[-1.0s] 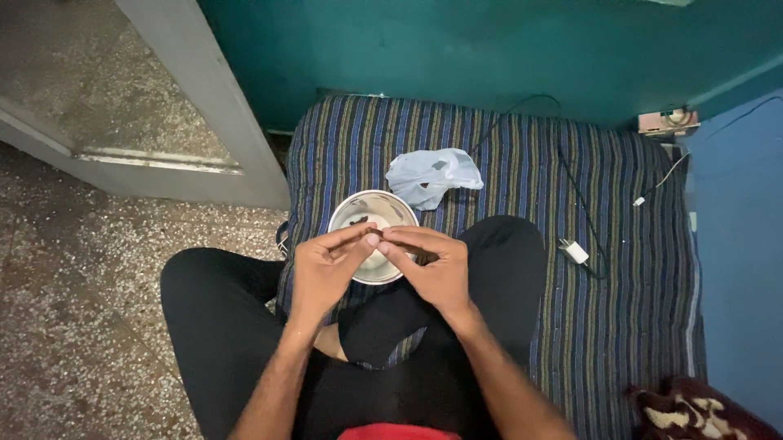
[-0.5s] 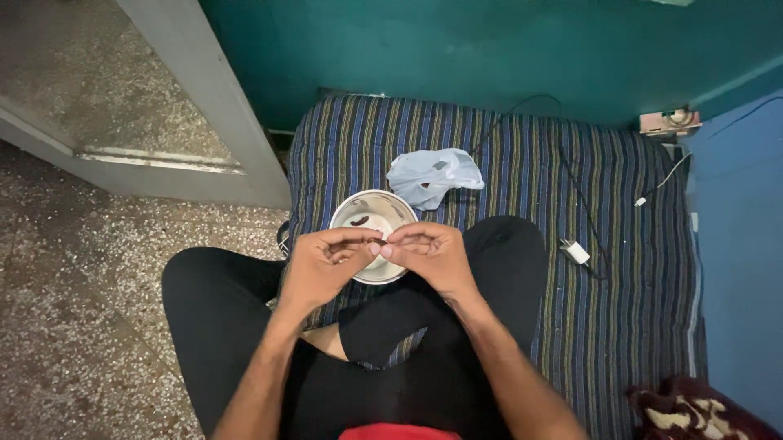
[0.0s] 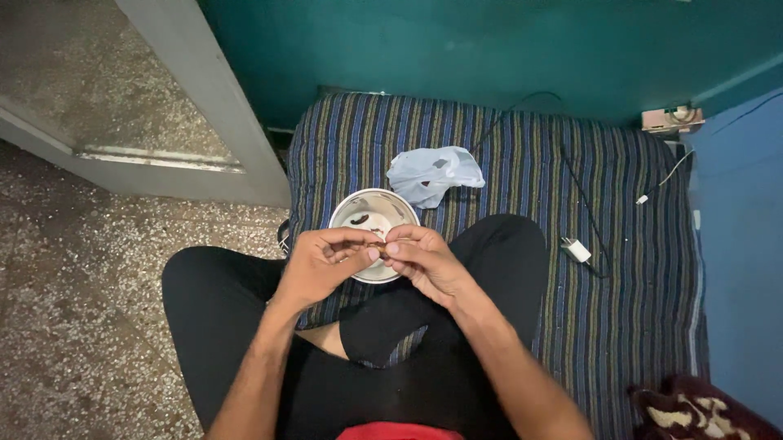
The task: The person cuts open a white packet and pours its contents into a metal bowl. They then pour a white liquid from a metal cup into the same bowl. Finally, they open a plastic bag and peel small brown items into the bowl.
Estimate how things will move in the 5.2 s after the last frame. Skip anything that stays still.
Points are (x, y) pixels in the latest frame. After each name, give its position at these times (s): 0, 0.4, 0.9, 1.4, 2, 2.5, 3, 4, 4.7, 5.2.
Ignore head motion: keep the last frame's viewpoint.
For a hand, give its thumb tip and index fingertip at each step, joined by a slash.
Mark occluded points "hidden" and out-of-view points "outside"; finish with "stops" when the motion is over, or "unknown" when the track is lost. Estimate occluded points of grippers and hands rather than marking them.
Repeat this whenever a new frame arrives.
small brown date: (382, 249) (374, 244) (371, 245) (370, 243) (364, 231) hidden hidden hidden hidden hidden
left hand: (372, 255)/(377, 239) (365, 250)/(369, 236) (358, 241)/(366, 228) (356, 240)/(363, 229) (361, 227)/(361, 218) (351, 245)/(350, 226) (365, 249)/(363, 229) (375, 265)/(374, 246) (367, 264)/(364, 246) (364, 260)/(360, 243)
right hand: (393, 246)/(388, 238) (384, 250)/(386, 233) (378, 260)/(370, 238) (380, 268)/(383, 254) (427, 240)/(431, 227) (411, 239)/(413, 222) (421, 227)/(427, 216) outside outside outside

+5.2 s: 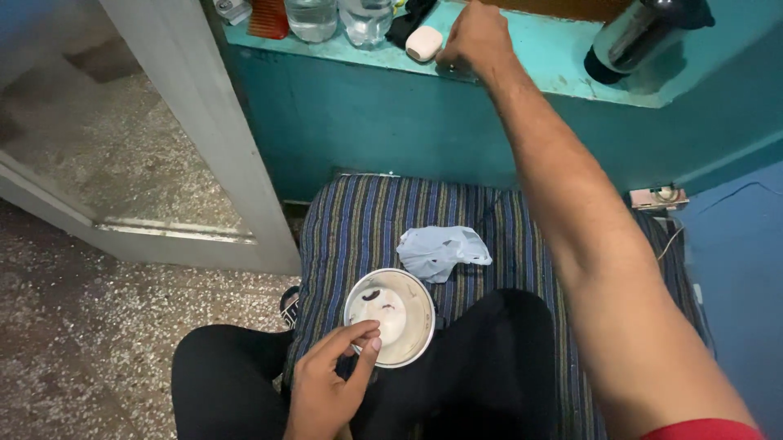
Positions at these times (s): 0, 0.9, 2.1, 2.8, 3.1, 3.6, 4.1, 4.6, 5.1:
open steel blender jar: (389, 317) (389, 317) (389, 317) (372, 327) (425, 303) (539, 28) (530, 32) outside outside
blender jar with dark domed lid: (642, 37) (642, 37) (642, 37) (642, 37) (642, 37) (642, 37) (642, 37) (642, 37) (678, 35)
bunch of light brown date pits: hidden hidden (305, 337) (301, 354) (278, 360) (330, 349) (347, 351) (340, 359) (341, 390)
left hand: (376, 342)/(372, 323) (300, 270)/(332, 250) (271, 317)/(294, 308) (280, 331)/(303, 324) (259, 333)/(282, 325) (319, 315)/(340, 315) (340, 315)/(362, 313) (329, 323)/(353, 320) (323, 364)/(354, 363)
right hand: (443, 60)/(454, 47) (345, 249)/(334, 234) (360, 395)/(367, 369) (416, 309)/(415, 333) (493, 271)/(460, 288) outside/(608, 13) outside/(571, 21) (628, 39)/(734, 23) (625, 71)/(703, 41)

